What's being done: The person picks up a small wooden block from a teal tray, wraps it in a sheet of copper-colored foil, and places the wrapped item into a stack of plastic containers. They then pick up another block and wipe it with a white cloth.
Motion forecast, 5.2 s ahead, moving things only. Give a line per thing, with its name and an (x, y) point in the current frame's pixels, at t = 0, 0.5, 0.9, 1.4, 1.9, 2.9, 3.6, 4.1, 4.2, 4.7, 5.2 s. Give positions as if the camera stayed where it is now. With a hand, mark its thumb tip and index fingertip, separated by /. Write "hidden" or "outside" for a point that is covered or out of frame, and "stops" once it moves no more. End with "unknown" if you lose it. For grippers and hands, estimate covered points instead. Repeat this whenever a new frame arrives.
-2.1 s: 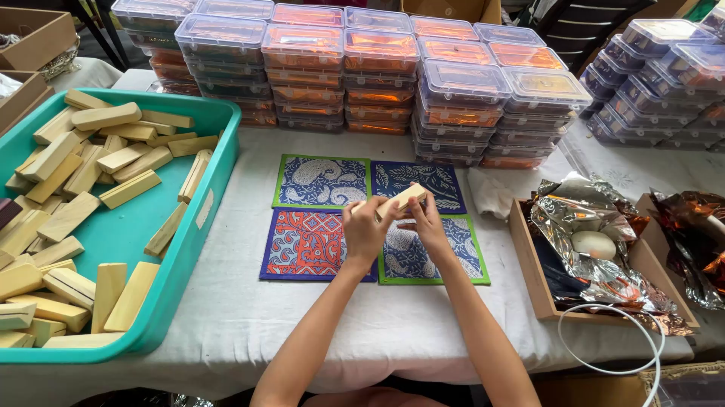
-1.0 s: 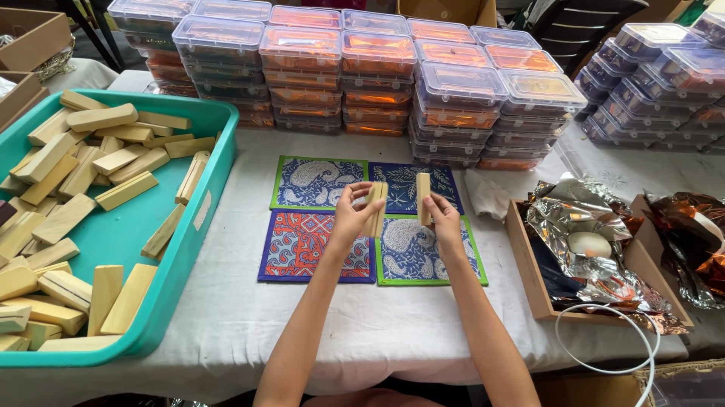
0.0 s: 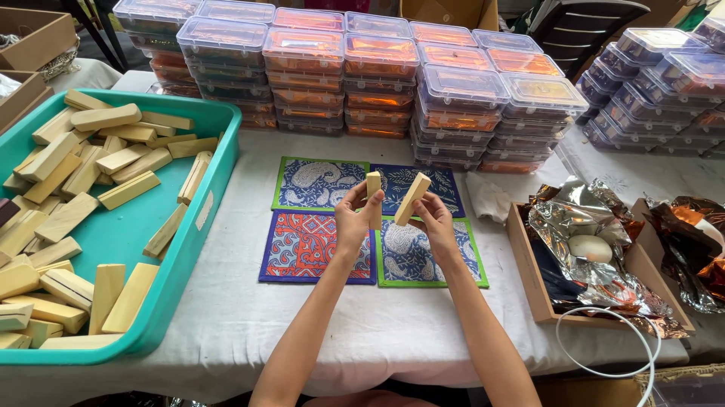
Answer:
pale wooden block: (374, 199) (389, 210) (387, 211) (387, 211) (399, 223) (394, 223) (393, 222) (395, 222) (396, 220) stops
pale wooden block: (412, 199) (400, 209) (399, 209) (398, 211) (401, 229) (394, 229) (393, 230) (395, 228) (395, 228) stops
left hand: (383, 194)/(373, 180) (399, 209)/(389, 188) (398, 209)/(387, 190) (396, 208)/(376, 185) (404, 236)/(403, 208) (378, 241)/(378, 217) (376, 242)/(375, 218) (372, 241)/(374, 216) (373, 238)/(375, 214) (375, 241)/(372, 196) (376, 232)/(380, 209)
right hand: (414, 203)/(411, 194) (402, 211)/(399, 199) (402, 212)/(399, 200) (403, 211)/(399, 199) (439, 199)/(450, 184) (437, 198)/(450, 186) (459, 206)/(470, 190) (412, 243)/(409, 210) stops

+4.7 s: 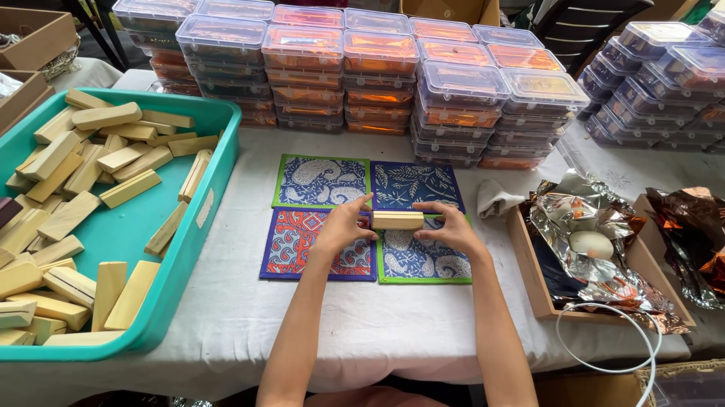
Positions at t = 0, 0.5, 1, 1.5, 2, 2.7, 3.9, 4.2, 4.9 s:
left hand: (376, 239)/(373, 194) (377, 230)/(380, 206) (373, 237)/(373, 204) (403, 280)/(409, 192) (395, 287)/(416, 211) (390, 228)/(388, 199) (391, 216)/(389, 195) (387, 228)/(387, 205) (396, 229)/(384, 195)
right hand: (413, 239)/(413, 208) (411, 236)/(410, 210) (412, 241)/(415, 205) (442, 200)/(456, 196) (444, 199)/(461, 196) (407, 226)/(412, 197) (415, 213)/(414, 190) (418, 233)/(409, 208) (433, 208)/(436, 180)

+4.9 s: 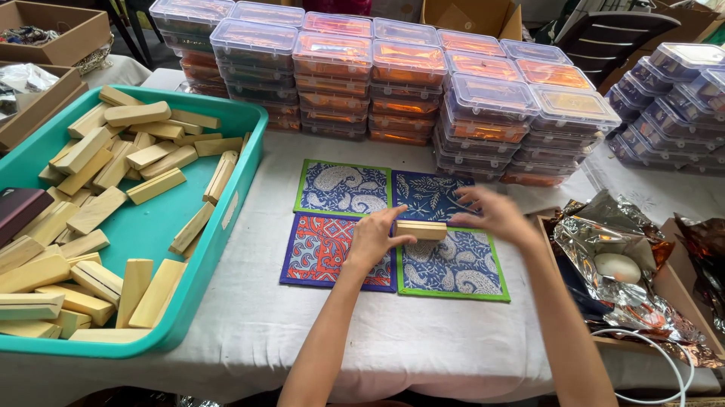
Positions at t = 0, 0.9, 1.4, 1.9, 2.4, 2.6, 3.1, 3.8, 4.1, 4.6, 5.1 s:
pale wooden block: (421, 226) (424, 226) (428, 221) (428, 221) (428, 221) (428, 221) (428, 221) (487, 194) (445, 207) (440, 214) (430, 223)
pale wooden block: (421, 233) (425, 233) (428, 228) (428, 228) (428, 228) (428, 228) (428, 228) (481, 197) (441, 213) (437, 220) (428, 228)
copper and silver foil sheet: (603, 242) (590, 252) (622, 249) (589, 194) (459, 154) (435, 166) (360, 158) (411, 203) (419, 211) stops
left hand: (415, 241)/(404, 206) (418, 220)/(411, 210) (483, 226)/(479, 217) (480, 221)/(478, 216) (434, 203)/(381, 166) (412, 193)/(374, 175) (370, 176)/(369, 178) (439, 250)/(439, 236) (450, 278)/(443, 246) (397, 256)/(391, 226) (388, 253)/(385, 215)
right hand: (452, 222)/(457, 194) (582, 229)/(586, 224) (637, 231)/(646, 227) (634, 166)/(642, 158) (519, 176)/(518, 166) (498, 190)/(488, 177) (440, 208)/(440, 196) (466, 202)/(483, 190) (428, 226)/(435, 204) (425, 233)/(430, 214) (421, 240)/(424, 217)

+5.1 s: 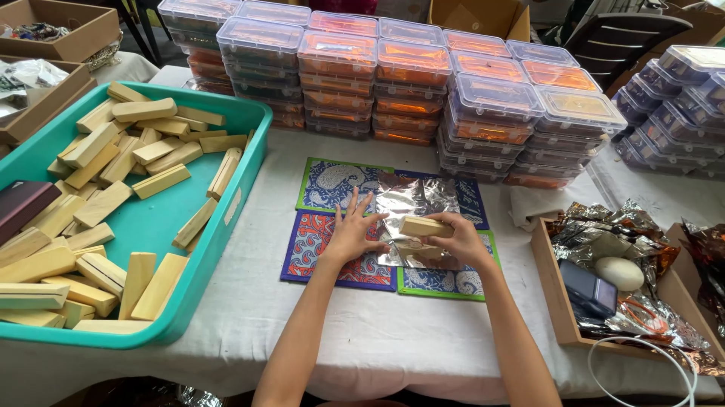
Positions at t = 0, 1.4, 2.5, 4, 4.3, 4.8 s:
pale wooden block: (425, 230) (426, 240) (431, 243) hidden hidden hidden
left hand: (389, 255)/(387, 217) (409, 249)/(407, 218) (419, 269)/(411, 256) (410, 248)/(405, 231) (386, 256)/(396, 225) (411, 244)/(404, 230)

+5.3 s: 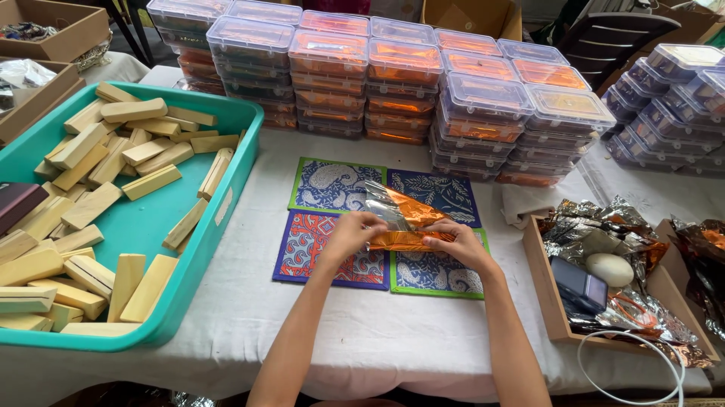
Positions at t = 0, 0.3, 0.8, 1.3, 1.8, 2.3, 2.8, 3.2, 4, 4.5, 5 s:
left hand: (386, 228)/(386, 223) (417, 243)/(407, 231) (411, 255)/(408, 239) (412, 250)/(409, 236) (412, 247)/(408, 233) (410, 246)/(405, 233) (407, 246)/(410, 226) (408, 247)/(405, 224) (361, 244)/(369, 225) (401, 249)/(401, 227) (401, 247)/(400, 228)
right hand: (424, 242)/(423, 233) (425, 241)/(421, 232) (431, 226)/(422, 228) (434, 222)/(436, 207) (437, 226)/(439, 215) (441, 222)/(447, 215) (424, 247)/(425, 226) (422, 248)/(424, 229) (422, 245)/(424, 226) (422, 243)/(425, 226) (424, 240)/(428, 219)

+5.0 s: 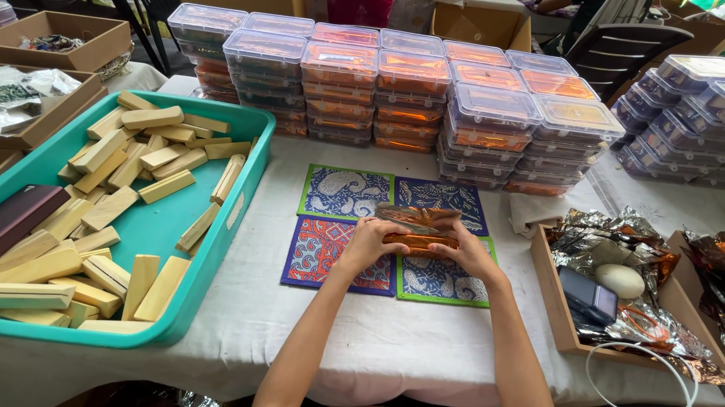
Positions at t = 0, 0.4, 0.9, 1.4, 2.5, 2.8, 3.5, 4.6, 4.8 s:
left hand: (408, 252)/(408, 233) (405, 256)/(404, 231) (405, 254)/(403, 222) (405, 248)/(396, 228) (395, 262)/(391, 227) (408, 254)/(405, 232) (404, 239)/(397, 231) (382, 230)/(380, 227) (375, 212)/(371, 210)

